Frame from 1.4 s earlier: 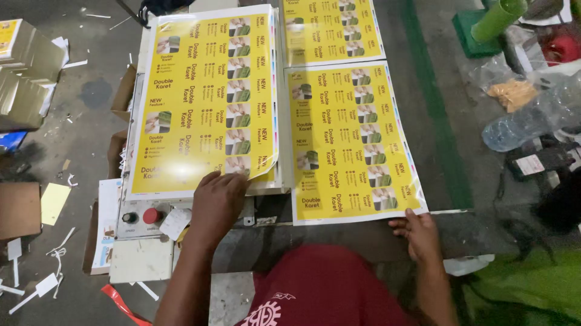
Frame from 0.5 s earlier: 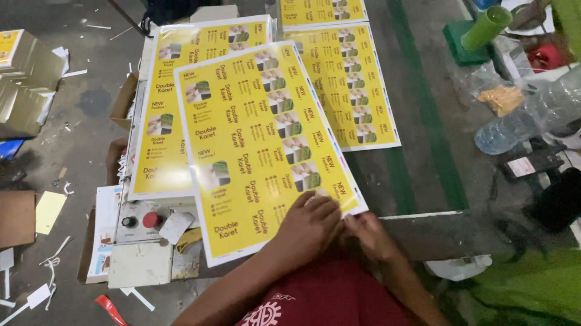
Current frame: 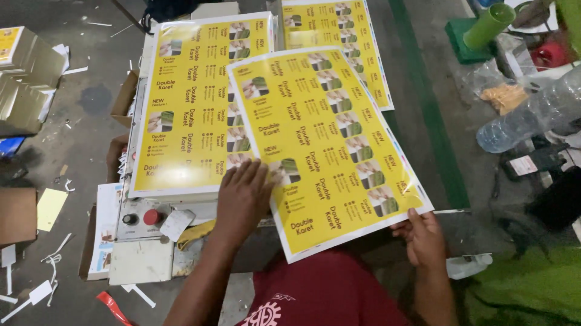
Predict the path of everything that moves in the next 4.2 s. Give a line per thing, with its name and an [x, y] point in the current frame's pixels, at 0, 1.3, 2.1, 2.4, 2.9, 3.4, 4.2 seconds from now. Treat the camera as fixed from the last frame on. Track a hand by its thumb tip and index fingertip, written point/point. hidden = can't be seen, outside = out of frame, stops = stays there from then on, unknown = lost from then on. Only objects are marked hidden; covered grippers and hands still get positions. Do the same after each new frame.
yellow printed sheet: [322, 145] [332, 36] [332, 36] [332, 36] [332, 36] [332, 36] hidden
yellow printed sheet: [200, 101] [206, 108] [299, 143] [353, 143] [354, 144] [328, 13] [328, 13]
yellow printed sheet: hidden hidden [196, 102] [196, 102] [214, 99] [217, 111] [305, 144]
left hand: [271, 184]/[262, 167] [247, 191]/[247, 180] [296, 201]/[292, 183] [265, 196]/[247, 167] [252, 183]/[253, 178] [256, 192]/[256, 187] [299, 203]/[295, 186]
right hand: [412, 210]/[406, 206] [395, 191]/[401, 183] [395, 204]/[389, 202] [428, 214]/[423, 209] [414, 214]/[409, 209] [404, 201]/[406, 190] [399, 206]/[392, 202]

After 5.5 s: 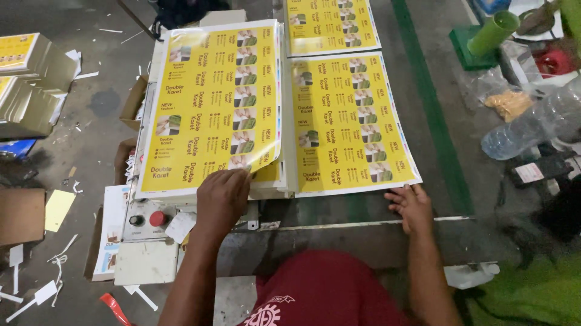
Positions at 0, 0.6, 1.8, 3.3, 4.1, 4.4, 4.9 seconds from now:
yellow printed sheet: [350, 122] [346, 80] [346, 80] [346, 80] hidden hidden hidden
yellow printed sheet: [214, 107] [264, 145] [362, 157] [338, 19] stops
yellow printed sheet: hidden [172, 104] [214, 102] [327, 148] [353, 136] [349, 116] [333, 28]
yellow printed sheet: hidden hidden hidden [203, 108] [214, 104] [216, 105] [261, 139]
left hand: [248, 178]/[246, 175] [341, 228]/[339, 218] [256, 176]/[256, 174] [286, 197]/[287, 180] [258, 184]/[260, 178] [256, 181]/[257, 177] [330, 221]/[330, 211]
right hand: [406, 186]/[402, 181] [354, 214]/[344, 211] [433, 221]/[430, 214] [427, 208]/[425, 195] [414, 202]/[409, 194] [404, 178]/[401, 172] [349, 221]/[336, 211]

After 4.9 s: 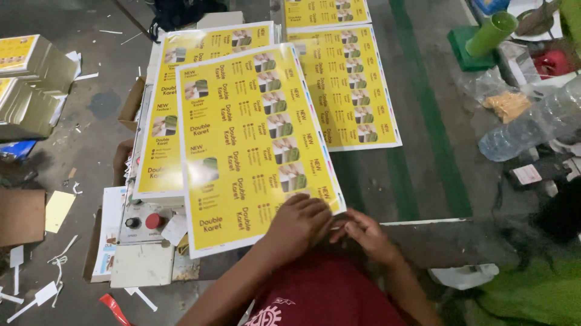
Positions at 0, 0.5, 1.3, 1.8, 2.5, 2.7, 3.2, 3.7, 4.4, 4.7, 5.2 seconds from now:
yellow printed sheet: [256, 145] [312, 152] [348, 142] [323, 39] [323, 39] [323, 39] [323, 39] [323, 39] [323, 39] [323, 39] hidden
yellow printed sheet: [167, 109] [167, 109] [209, 107] [206, 123] [291, 153] [337, 148] [358, 165] [344, 130] [315, 29] stops
yellow printed sheet: hidden hidden hidden hidden [188, 113] [188, 113] [188, 113] [201, 111] [240, 155] [262, 153] [363, 148]
left hand: [327, 226]/[327, 215] [285, 192]/[283, 179] [255, 183]/[255, 179] [263, 196]/[261, 191] [295, 204]/[292, 189] [266, 188]/[262, 175] [262, 186]/[257, 179] [255, 183]/[255, 181] [331, 223]/[329, 215] [318, 224]/[316, 215] [266, 191]/[248, 162]
right hand: [347, 225]/[335, 215] [412, 207]/[410, 194] [414, 205]/[415, 191] [399, 202]/[402, 190] [395, 208]/[388, 204] [424, 212]/[419, 207] [435, 230]/[431, 224] [404, 190]/[399, 189] [348, 220]/[334, 215] [374, 210]/[366, 203] [452, 221]/[448, 215]

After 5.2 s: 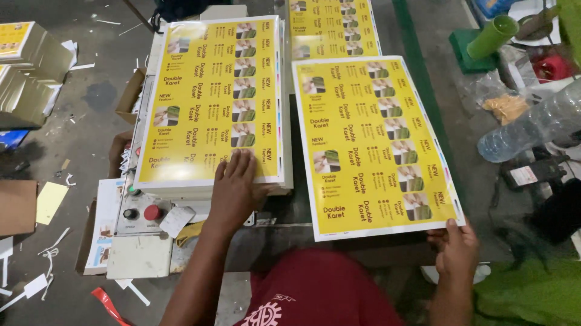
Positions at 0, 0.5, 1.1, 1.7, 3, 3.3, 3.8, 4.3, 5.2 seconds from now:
yellow printed sheet: [372, 145] [353, 136] outside outside outside outside outside hidden hidden
yellow printed sheet: [214, 100] [216, 99] [224, 119] [301, 148] outside stops
yellow printed sheet: hidden hidden hidden [189, 104] [222, 107] [228, 106] [223, 101] [223, 93] [366, 101]
left hand: [269, 186]/[252, 156] [253, 180]/[257, 173] [272, 194]/[271, 186] [310, 217]/[307, 196] [257, 189]/[260, 182] [252, 185]/[252, 182] [253, 183]/[256, 172] [242, 187]/[242, 171] [280, 195]/[273, 174]
right hand: [451, 221]/[448, 214] [412, 204]/[407, 199] [379, 203]/[378, 191] [390, 209]/[384, 205] [371, 202]/[361, 205] unknown

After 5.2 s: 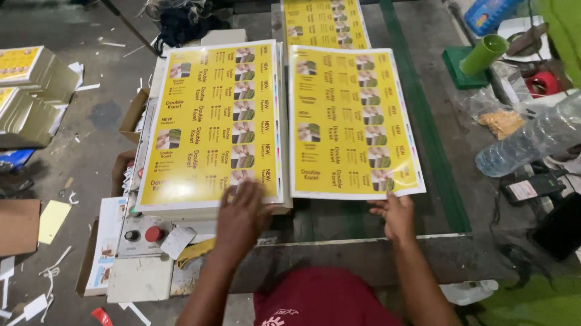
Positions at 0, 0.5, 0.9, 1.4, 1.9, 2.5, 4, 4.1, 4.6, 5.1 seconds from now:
yellow printed sheet: [350, 120] [338, 96] [321, 10] [321, 10] [321, 10] [321, 10] hidden hidden hidden hidden
yellow printed sheet: [214, 122] [212, 122] [208, 113] [324, 106] [343, 132] [317, 15] stops
yellow printed sheet: hidden hidden [206, 116] [206, 116] [206, 116] [208, 114] [348, 150] [344, 142] [334, 86] [334, 86]
yellow printed sheet: hidden hidden hidden hidden hidden hidden [214, 116] [213, 118] [212, 125] [280, 144]
left hand: [273, 209]/[266, 189] [232, 214]/[234, 198] [227, 192]/[223, 185] [302, 210]/[302, 196] [251, 207]/[245, 186] [239, 205]/[240, 191] [252, 208]/[250, 193] [250, 205]/[249, 196] [253, 213]/[253, 200] [340, 238]/[341, 221]
right hand: [389, 190]/[383, 185] [370, 150]/[366, 146] [360, 158]/[360, 151] [373, 198]/[370, 192] [392, 210]/[388, 208] [381, 173]/[378, 169] [406, 218]/[401, 215] [397, 207]/[392, 203] [382, 187]/[381, 179] [358, 215]/[349, 210]

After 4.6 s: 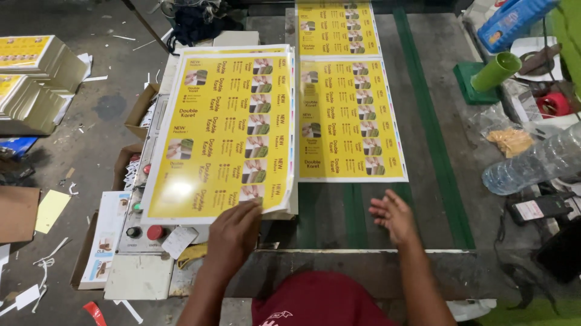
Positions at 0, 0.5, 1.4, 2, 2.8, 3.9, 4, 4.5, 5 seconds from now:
yellow printed sheet: [225, 131] [301, 159] [360, 163] [351, 57] stops
yellow printed sheet: hidden [193, 125] [224, 120] [229, 129] [324, 165] [353, 141] [352, 134] [354, 106] [354, 106]
yellow printed sheet: hidden hidden hidden hidden [209, 122] [223, 122] [223, 122] [275, 155] [337, 164]
left hand: [258, 219]/[258, 206] [343, 249]/[345, 231] [252, 208]/[253, 197] [258, 214]/[257, 203] [291, 219]/[290, 203] [253, 208]/[253, 199] [252, 207]/[251, 197] [333, 242]/[332, 229] [282, 214]/[280, 199]
right hand: [385, 199]/[384, 191] [360, 226]/[351, 220] [413, 235]/[412, 228] [390, 214]/[392, 205] [402, 234]/[397, 226] [397, 200]/[394, 196] [395, 201]/[393, 195] [348, 237]/[340, 228] [414, 235]/[409, 227]

